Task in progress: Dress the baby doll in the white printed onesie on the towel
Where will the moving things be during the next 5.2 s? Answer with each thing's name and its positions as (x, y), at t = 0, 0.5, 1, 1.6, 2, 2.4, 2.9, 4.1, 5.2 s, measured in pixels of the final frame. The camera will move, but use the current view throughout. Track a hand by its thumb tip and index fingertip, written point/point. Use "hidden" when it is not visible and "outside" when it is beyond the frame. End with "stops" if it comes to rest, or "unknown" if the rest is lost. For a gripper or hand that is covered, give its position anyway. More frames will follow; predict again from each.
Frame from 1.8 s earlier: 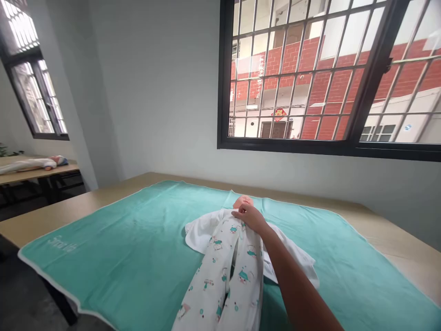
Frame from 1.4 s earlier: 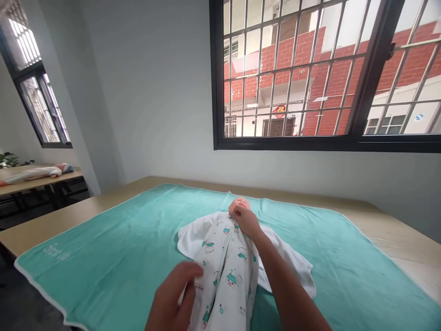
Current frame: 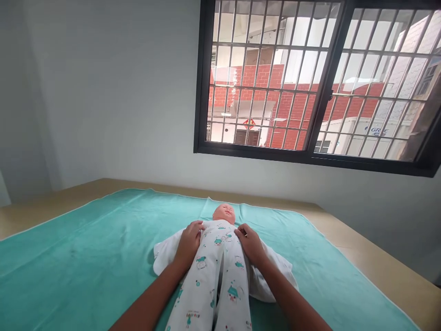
white printed baby onesie top: (220, 252) (222, 253) (222, 252) (212, 253) (214, 255) (215, 258) (218, 258) (213, 258) (211, 258)
left hand: (199, 233)/(205, 231) (198, 233)/(206, 232) (198, 235)/(207, 233) (197, 236)/(207, 233) (198, 236)/(207, 232) (197, 235)/(206, 232) (197, 236)/(206, 232) (193, 232)/(195, 225) (203, 252)/(204, 254)
right hand: (237, 231)/(239, 235) (279, 254)/(284, 264) (284, 257)/(297, 271) (220, 239)/(226, 247) (234, 285)/(233, 271) (244, 306)/(230, 300) (252, 312)/(243, 303) (215, 241)/(217, 226) (219, 242)/(221, 221)

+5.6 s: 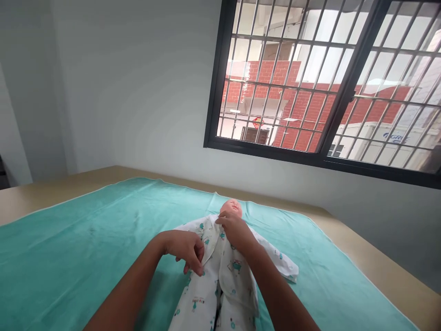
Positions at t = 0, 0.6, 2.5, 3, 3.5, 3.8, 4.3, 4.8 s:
white printed baby onesie top: (219, 248) (222, 251) (231, 246) (231, 247) (226, 245) stops
left hand: (201, 276)/(195, 269) (212, 282)/(199, 284) (205, 273)/(199, 277) (190, 268)/(184, 282) unknown
right hand: (225, 224)/(213, 224) (230, 223)/(224, 226) unknown

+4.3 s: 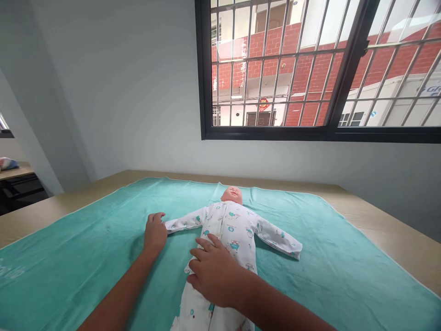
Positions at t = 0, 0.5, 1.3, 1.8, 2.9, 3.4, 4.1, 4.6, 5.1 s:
left hand: (166, 219)/(167, 213) (182, 221)/(179, 232) (175, 220)/(175, 224) (175, 226)/(179, 220) (172, 226)/(177, 222) (172, 229)/(177, 224) (176, 221)/(177, 215) (226, 203)/(227, 207) (227, 202)/(225, 204)
right hand: (187, 279)/(191, 270) (185, 285)/(185, 277) (275, 248)/(279, 229) (287, 252)/(292, 236) (292, 248)/(290, 237) unknown

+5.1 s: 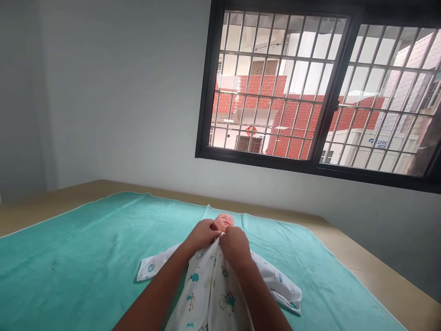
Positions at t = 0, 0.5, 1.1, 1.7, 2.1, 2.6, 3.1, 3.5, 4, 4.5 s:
white printed baby onesie top: (214, 274) (216, 276) (215, 281) stops
left hand: (220, 235)/(218, 236) (225, 235)/(223, 241) (224, 237)/(226, 237) (224, 237)/(226, 236) (224, 240)/(229, 241) (226, 238)/(227, 236) (223, 240)/(224, 233) (225, 242)/(226, 233) (221, 245)/(226, 237) (222, 238)/(224, 238)
right hand: (223, 236)/(222, 241) (226, 234)/(227, 241) (227, 239)/(226, 240) (225, 239)/(225, 239) (223, 244)/(220, 241) (230, 239)/(228, 238) (229, 243)/(224, 240) (226, 240)/(226, 243) stops

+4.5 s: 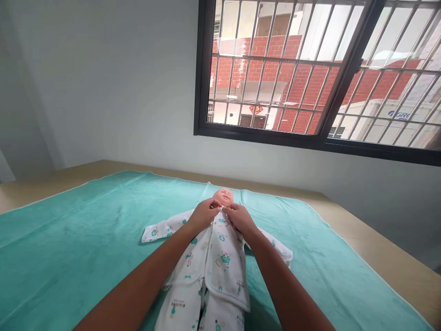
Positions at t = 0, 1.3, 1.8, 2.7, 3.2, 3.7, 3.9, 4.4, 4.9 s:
left hand: (220, 208)/(222, 209) (214, 210)/(222, 207) (213, 210)/(222, 208) (204, 222)/(209, 221) (209, 227)/(217, 224) (214, 224)/(216, 226) (216, 222)/(219, 223) (214, 221)/(217, 222) (216, 223)/(215, 225)
right hand: (226, 209)/(227, 214) (226, 207)/(222, 209) (223, 210)/(223, 212) (222, 221)/(215, 214) (213, 229)/(218, 232) (222, 226)/(224, 231) (223, 223)/(223, 228) (218, 223)/(219, 228) (218, 227)/(218, 229)

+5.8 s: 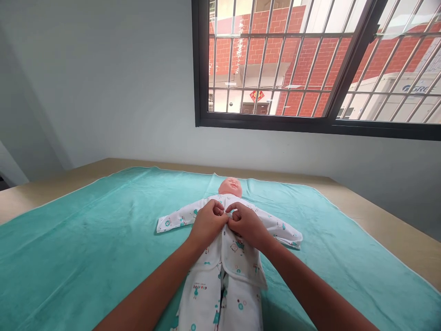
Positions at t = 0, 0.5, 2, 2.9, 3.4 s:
right hand: (232, 222)/(228, 215) (230, 219)/(227, 212) (232, 208)/(231, 210) (227, 215)/(226, 213) (227, 215)/(226, 212)

